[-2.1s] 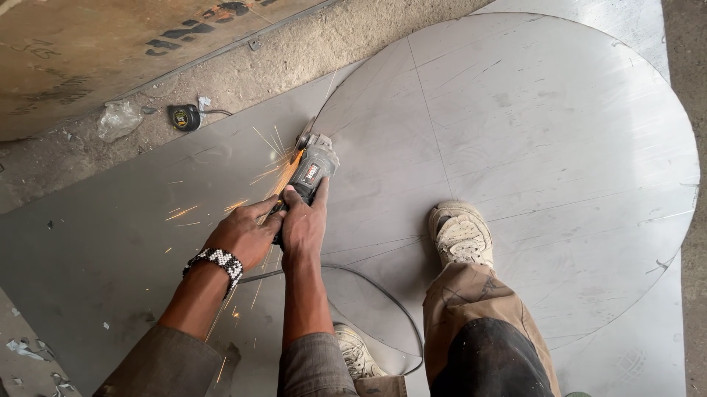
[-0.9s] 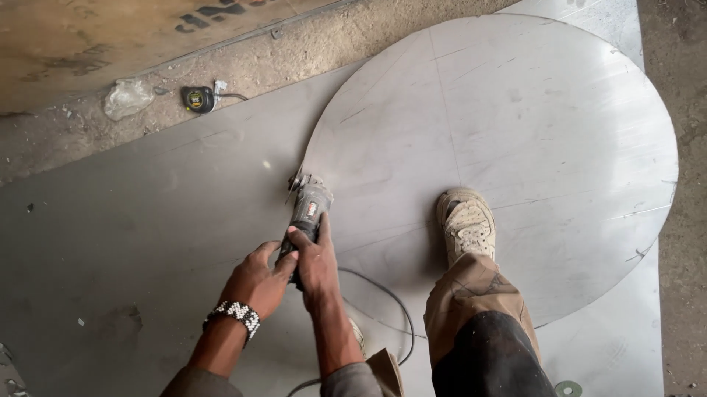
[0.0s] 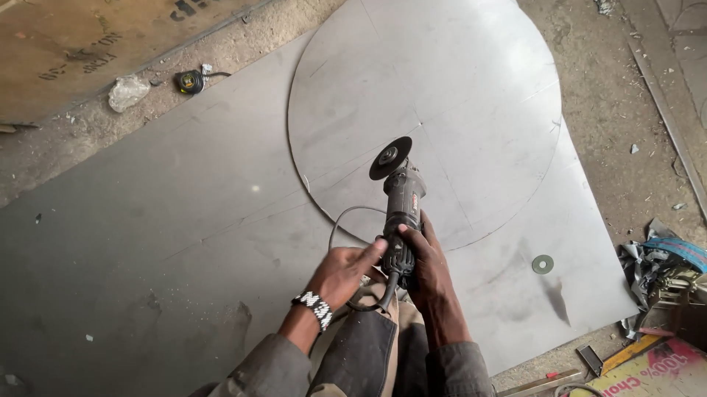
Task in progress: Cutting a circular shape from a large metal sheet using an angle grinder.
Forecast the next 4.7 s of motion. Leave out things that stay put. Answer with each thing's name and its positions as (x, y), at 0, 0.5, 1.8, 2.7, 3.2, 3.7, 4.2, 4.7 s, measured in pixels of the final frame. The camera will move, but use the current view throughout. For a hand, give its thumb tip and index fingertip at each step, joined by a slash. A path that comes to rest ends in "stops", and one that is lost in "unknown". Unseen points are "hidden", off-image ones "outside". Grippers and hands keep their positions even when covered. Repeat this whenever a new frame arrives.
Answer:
grey corded angle grinder: (402, 204) (390, 238) (422, 387) outside outside outside outside outside
large round metal disc: (421, 116) (421, 116) (511, 145) (495, 186) (534, 217) (503, 221) (499, 214) (493, 205)
left hand: (378, 246)/(375, 269) (397, 294)/(376, 296) (328, 200)/(306, 185) (362, 256)/(350, 229) (402, 351)/(362, 331) (362, 338)/(341, 328) (361, 324)/(347, 316) (362, 298)/(354, 303)
right hand: (391, 222)/(412, 203) (376, 261)/(397, 235) outside/(405, 383) outside (430, 396)/(428, 391) outside outside outside

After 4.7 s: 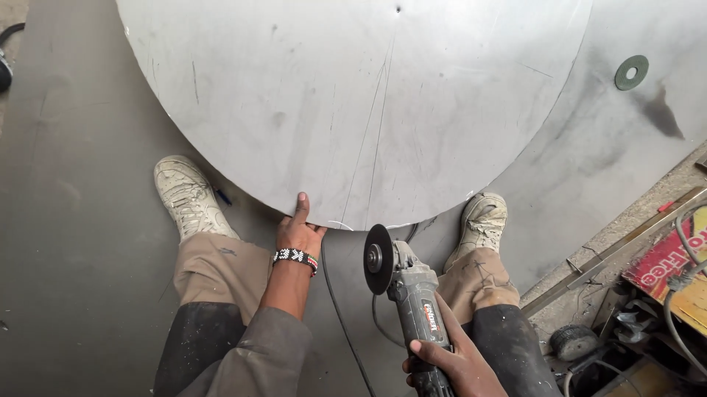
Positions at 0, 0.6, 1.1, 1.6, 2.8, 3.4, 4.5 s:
grey corded angle grinder: (421, 311) (412, 290) (409, 291) (408, 289) (400, 292) (403, 286) (407, 289)
large round metal disc: (395, 24) (394, 45) (395, 46) (394, 42) (394, 26) (399, 30) (400, 30)
right hand: (412, 326)/(431, 269) (402, 305)/(418, 258) (400, 308)/(414, 262) (399, 307)/(411, 264) (394, 309)/(404, 267) stops

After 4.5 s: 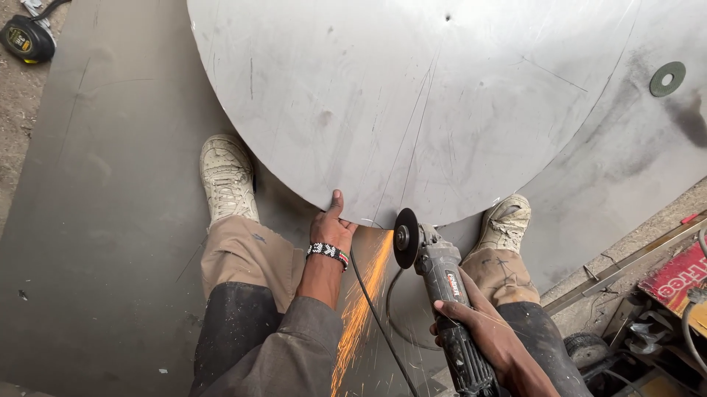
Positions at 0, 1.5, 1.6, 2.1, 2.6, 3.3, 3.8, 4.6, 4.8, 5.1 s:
grey corded angle grinder: (443, 281) (441, 289) (449, 294) (503, 310) (473, 293) (464, 289) (466, 282) (459, 280) (461, 275) (466, 267)
large round metal disc: (442, 26) (446, 25) (449, 23) (453, 37) (455, 35) (455, 23) (454, 20) stops
left hand: (336, 191)/(344, 202) (343, 194)/(354, 200) (342, 193)/(349, 203) (337, 212)/(343, 217) (330, 198)/(341, 204) (330, 194)/(342, 196) (332, 193)/(341, 197) (332, 193)/(344, 194) (332, 194)/(344, 194) (330, 198)/(342, 198)
right hand: (438, 301)/(442, 263) (436, 307)/(439, 271) (441, 315)/(442, 277) (495, 336)/(487, 290) (466, 316)/(465, 276) (462, 306)/(462, 269) (459, 299)/(458, 260) (455, 294)/(455, 258) (456, 292)/(457, 256) (461, 284)/(461, 247)

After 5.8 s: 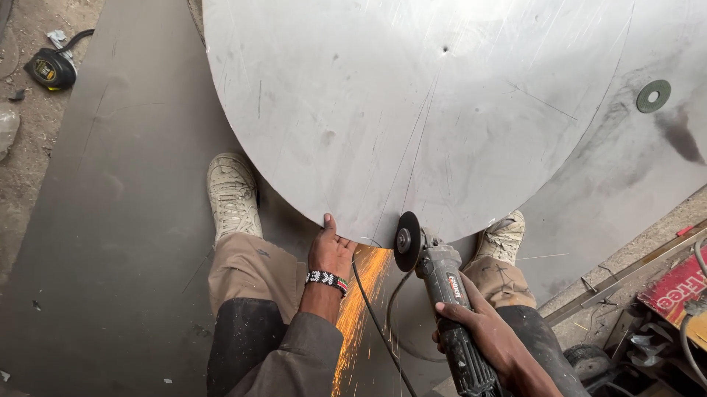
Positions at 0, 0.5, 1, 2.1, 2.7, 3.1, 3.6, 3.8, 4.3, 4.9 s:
grey corded angle grinder: (444, 285) (449, 272) (449, 272) (450, 269) (453, 257) (449, 263) (444, 268) (448, 263) (453, 259) (453, 257)
left hand: (325, 214)/(339, 213) (321, 214)/(337, 213) (311, 213)/(332, 212) (319, 214)/(334, 212) (321, 213)/(336, 211) stops
right hand: (445, 294)/(446, 261) (443, 287)/(445, 256) (444, 290)/(445, 258) (442, 286)/(441, 258) (446, 275)/(446, 247) (443, 282)/(443, 254) (438, 288)/(442, 258) (441, 282)/(446, 250) (446, 277)/(445, 251) (446, 277)/(446, 251)

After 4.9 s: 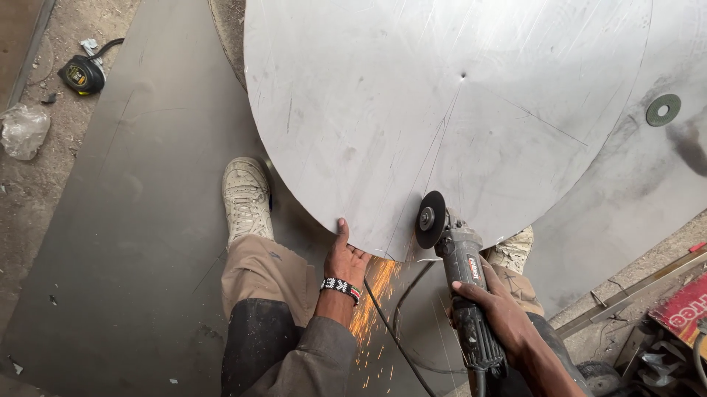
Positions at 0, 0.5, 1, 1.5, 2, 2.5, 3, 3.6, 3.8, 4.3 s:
grey corded angle grinder: (463, 266) (467, 257) (467, 259) (468, 259) (472, 250) (470, 256) (470, 256) (473, 245) (474, 240) (476, 237)
large round metal disc: (458, 76) (457, 81) (459, 83) (459, 85) (459, 86) stops
left hand: (339, 222)/(351, 220) (338, 225)/(351, 226) (339, 227)/(350, 226) (341, 229)/(351, 228) (341, 228)/(352, 228) (342, 228)/(353, 227) (344, 230)/(358, 233) stops
right hand: (456, 284)/(456, 259) (460, 274)/(462, 252) (460, 276)/(460, 253) (462, 277)/(463, 250) (466, 267)/(467, 246) (464, 272)/(463, 254) (462, 273)/(464, 249) (465, 262)/(468, 239) (466, 257)/(471, 233) (460, 256)/(483, 231)

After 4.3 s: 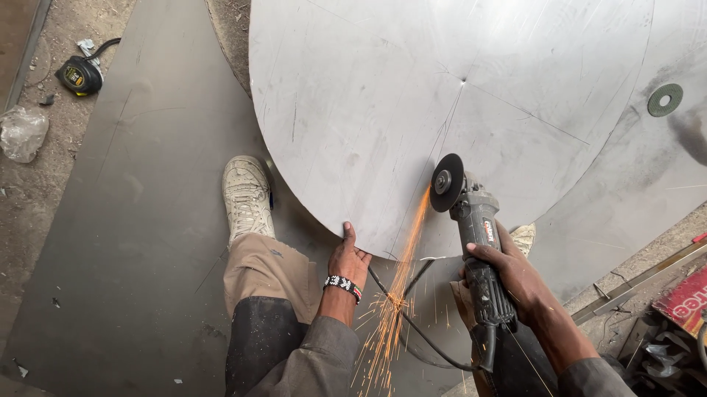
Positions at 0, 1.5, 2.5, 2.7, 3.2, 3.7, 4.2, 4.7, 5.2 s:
grey corded angle grinder: (477, 228) (478, 221) (469, 232) (469, 225) (469, 222) (480, 207) (480, 208) (473, 212) (478, 203)
left hand: (346, 225)/(357, 231) (345, 225)/(359, 230) (344, 225)/(358, 231) (345, 225)/(357, 228) (345, 225)/(359, 229) (348, 226)/(357, 232) (350, 226)/(360, 233) (357, 228)/(361, 232) (365, 249)/(358, 239)
right hand: (462, 247)/(485, 222) (470, 239)/(474, 214) (462, 246)/(465, 224) (462, 241)/(468, 221) (463, 237)/(466, 219) (468, 223)/(487, 201) (466, 225)/(490, 201) (464, 228)/(474, 207) (466, 220)/(489, 199)

